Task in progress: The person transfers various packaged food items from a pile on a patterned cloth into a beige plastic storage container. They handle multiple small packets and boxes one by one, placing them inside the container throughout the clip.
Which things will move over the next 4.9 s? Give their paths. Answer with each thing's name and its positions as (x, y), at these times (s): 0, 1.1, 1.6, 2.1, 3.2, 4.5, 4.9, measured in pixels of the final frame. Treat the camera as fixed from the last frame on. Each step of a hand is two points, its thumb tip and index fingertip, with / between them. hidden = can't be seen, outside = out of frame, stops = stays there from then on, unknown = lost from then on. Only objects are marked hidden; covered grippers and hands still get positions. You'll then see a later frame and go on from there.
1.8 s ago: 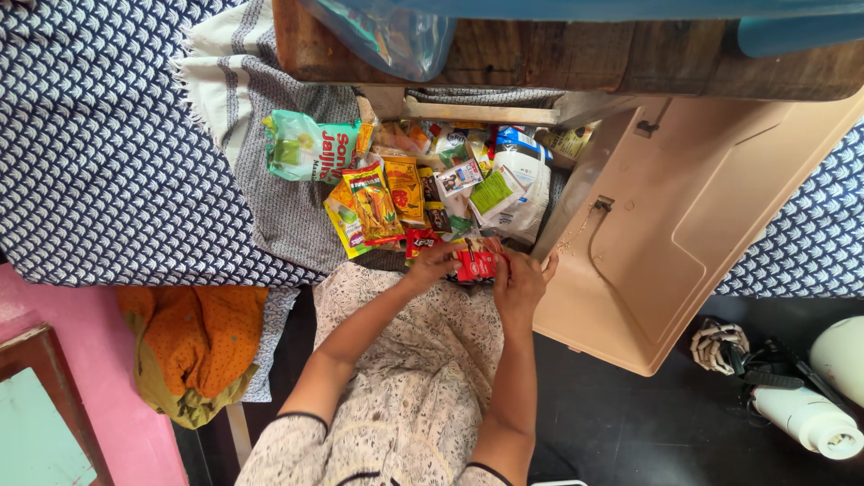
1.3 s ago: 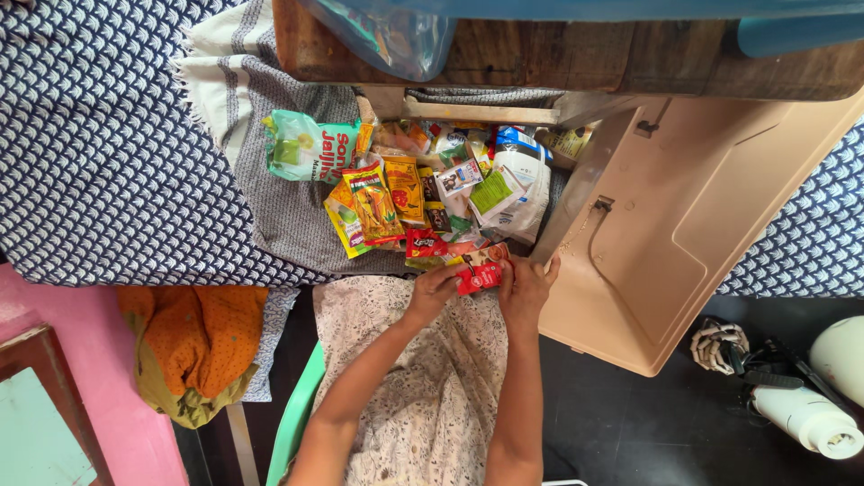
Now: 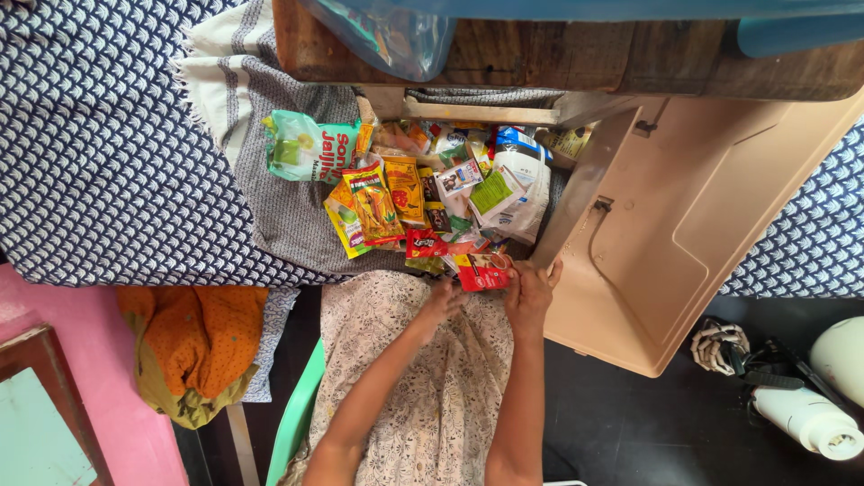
red sachet strip: (485, 273) (482, 270) (484, 271) (530, 291) (594, 231) stops
small red spice packet: (425, 244) (425, 244) (425, 244) (425, 244) (425, 244) (411, 258) (406, 264)
clear packet with salmon-red label: (463, 248) hidden hidden (483, 264) stops
left hand: (450, 282)/(448, 276) (472, 277)/(474, 268) (476, 278)/(478, 271) (456, 270)/(459, 253) (463, 244)/(461, 220) (455, 246)/(458, 238) (458, 248)/(468, 229)
right hand: (512, 268)/(512, 266) (512, 268)/(512, 266) (507, 270)/(513, 267) (568, 308)/(560, 302) (566, 279)/(580, 264) (562, 279)/(569, 268) (559, 280)/(566, 269)

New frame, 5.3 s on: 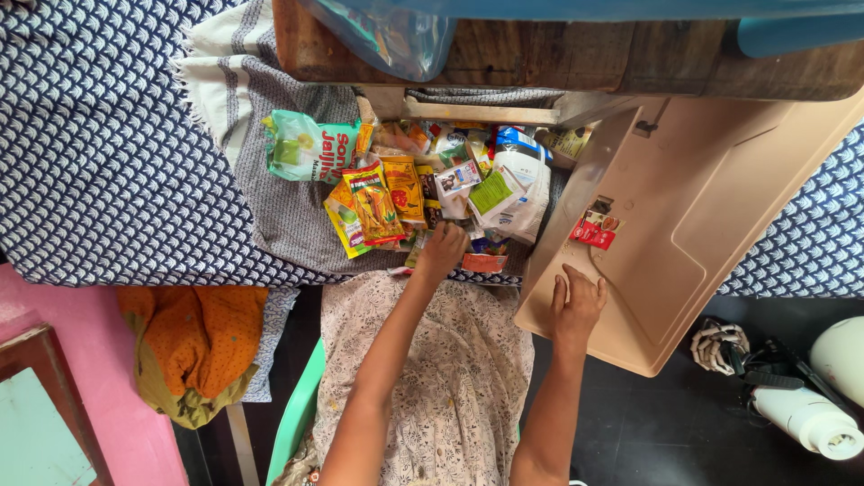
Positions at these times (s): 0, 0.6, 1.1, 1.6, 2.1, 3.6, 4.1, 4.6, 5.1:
small green sachet: hidden (489, 256) (576, 306) (585, 309) (571, 290) (595, 280) (592, 279) (593, 279) (567, 286)
left hand: (454, 246)/(461, 231) (481, 265)/(486, 261) (559, 305)/(570, 302) (573, 312)/(574, 286) (558, 299)/(569, 287) (504, 342)/(501, 344) (512, 323)/(500, 320) (493, 303)/(491, 296) (541, 296)/(545, 283)
right hand: (560, 278)/(566, 267) (555, 279)/(563, 269) (589, 285)/(595, 271) (617, 301)/(603, 284) (573, 288)/(573, 283) (595, 288)/(602, 280) (593, 288)/(600, 279) (592, 288)/(601, 280) (578, 290)/(578, 284)

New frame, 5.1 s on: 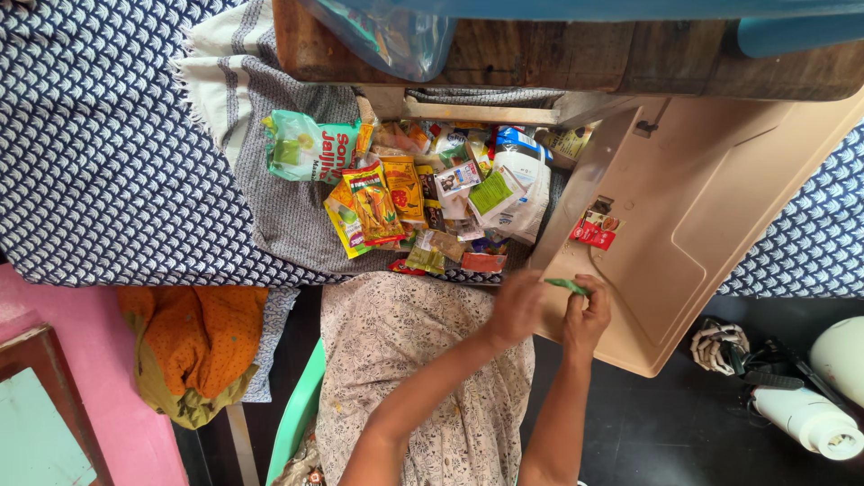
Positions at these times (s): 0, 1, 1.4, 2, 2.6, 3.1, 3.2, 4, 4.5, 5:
small green sachet: (567, 286) (565, 294) (608, 289) hidden hidden hidden hidden hidden hidden hidden
black and yellow sachet strip: (431, 197) (431, 197) (431, 197) (431, 197) (431, 197) (431, 197) (431, 197) (432, 187) (427, 189) (607, 314)
left hand: (541, 296)/(545, 283) (552, 289)/(566, 277) (552, 297)/(571, 282) (551, 295)/(577, 276) (464, 235)/(479, 217) (451, 252)/(458, 229) (451, 253)/(459, 231) (418, 223)/(419, 207) (405, 216)/(402, 213) (574, 319)/(575, 316)
right hand: (579, 290)/(579, 284) (581, 290)/(580, 288) (608, 302)/(631, 291) (581, 307)/(595, 295) (579, 302)/(585, 295) (577, 301)/(584, 293) (576, 301)/(583, 293) (570, 295)/(578, 289) (567, 293)/(578, 286) (649, 335)/(635, 304)

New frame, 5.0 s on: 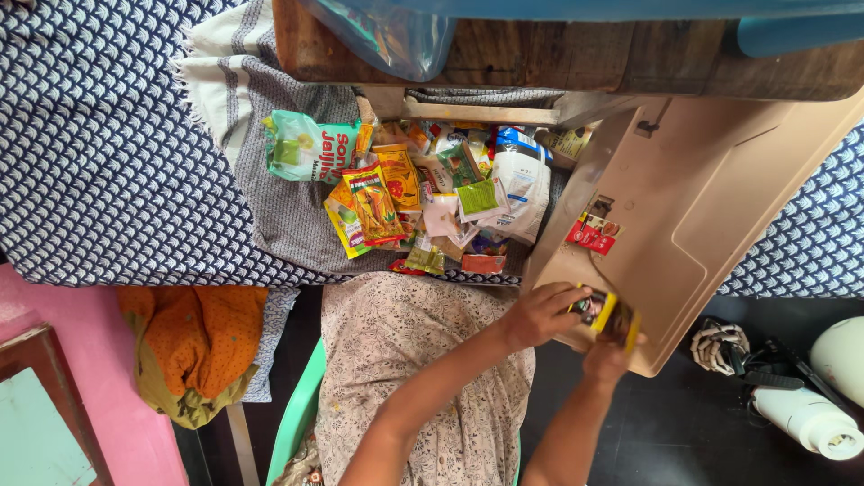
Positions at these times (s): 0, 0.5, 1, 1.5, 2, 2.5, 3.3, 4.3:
black and yellow sachet strip: (606, 315) (589, 319) (602, 290) (602, 224) stops
lime green and white packet: (481, 198) (481, 198) (481, 198) (481, 198) (482, 194) (496, 208) (484, 200) (604, 296)
left hand: (573, 319)/(575, 316) (567, 306)/(573, 289) (564, 309)/(579, 301) (536, 275)/(536, 269) (465, 238)/(466, 219) (491, 254)/(502, 244) (485, 213)/(488, 199) (566, 305)/(587, 286)
right hand: (649, 335)/(634, 304) (616, 315)/(617, 310) (600, 311)/(613, 305) (609, 315)/(621, 308) (610, 312)/(610, 304) (592, 303)/(595, 296) (597, 298)/(597, 293) (621, 312)/(637, 301)

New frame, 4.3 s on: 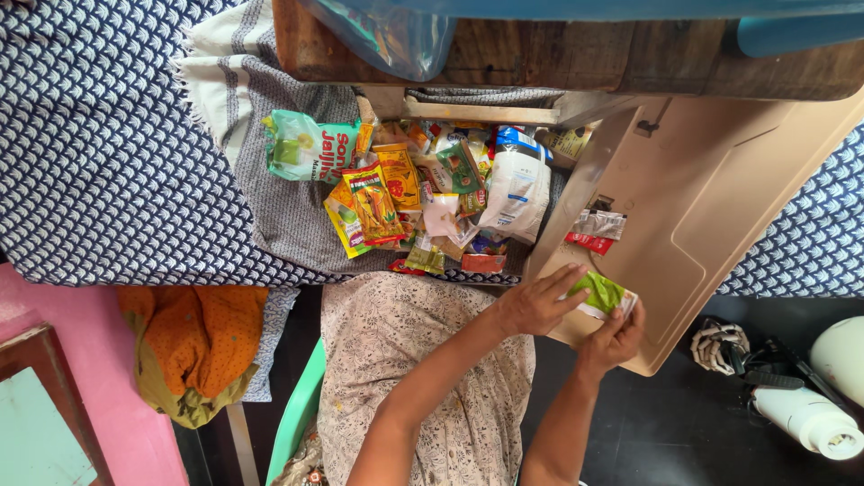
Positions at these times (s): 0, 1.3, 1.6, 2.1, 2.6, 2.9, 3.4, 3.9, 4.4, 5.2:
lime green and white packet: (602, 294) (595, 307) (583, 247) stops
yellow-orange spice packet: (397, 177) (397, 177) (397, 177) (397, 177) (395, 171) (380, 175) (581, 312) (638, 294) (586, 314) (621, 298)
left hand: (565, 305)/(586, 286) (576, 323)/(589, 296) (558, 286)/(578, 271) (506, 240)/(498, 217) (418, 215)/(419, 196) (381, 200)/(379, 198) (534, 300)/(550, 296) (578, 315)/(605, 301) (569, 322)/(579, 302) (572, 317)/(591, 309)
right hand: (620, 311)/(636, 301) (627, 315)/(623, 309) (619, 310)/(650, 298) (613, 317)/(613, 304) (609, 309)/(609, 297) (607, 308)/(606, 296) (592, 336)/(614, 305) (631, 328)/(642, 324) (599, 319)/(620, 301) (606, 316)/(642, 312)

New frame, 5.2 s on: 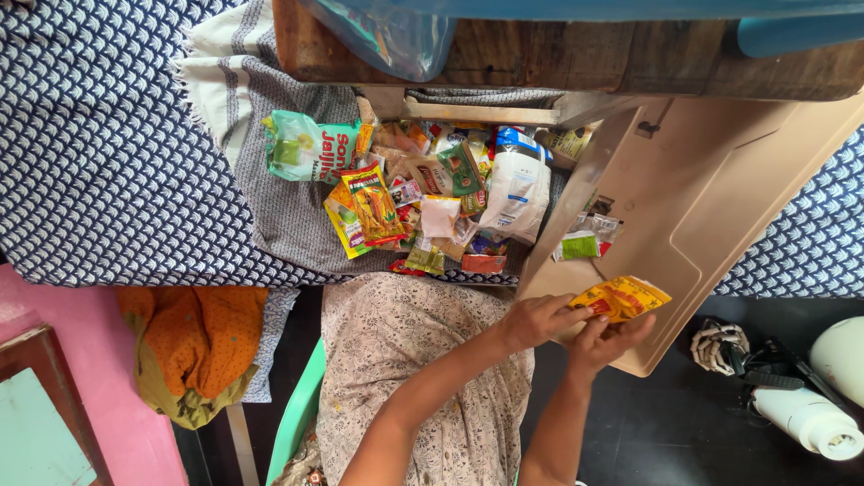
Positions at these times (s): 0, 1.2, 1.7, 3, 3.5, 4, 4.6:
yellow-orange spice packet: (620, 298) (594, 312) (587, 229) stops
clear pouch with orange header: (440, 216) (440, 216) (440, 216) (463, 236) (496, 267) (501, 277) (553, 280)
left hand: (571, 317)/(590, 310) (554, 302)/(556, 285) (550, 311)/(551, 292) (446, 237)/(448, 217) (468, 278)/(478, 248) (489, 290)/(505, 268) (459, 272)/(450, 234)
right hand: (605, 317)/(641, 312) (614, 322)/(632, 314) (596, 325)/(599, 313) (575, 295)/(578, 284) (521, 289)/(520, 276) (515, 296)/(531, 285) (584, 297)/(587, 294)

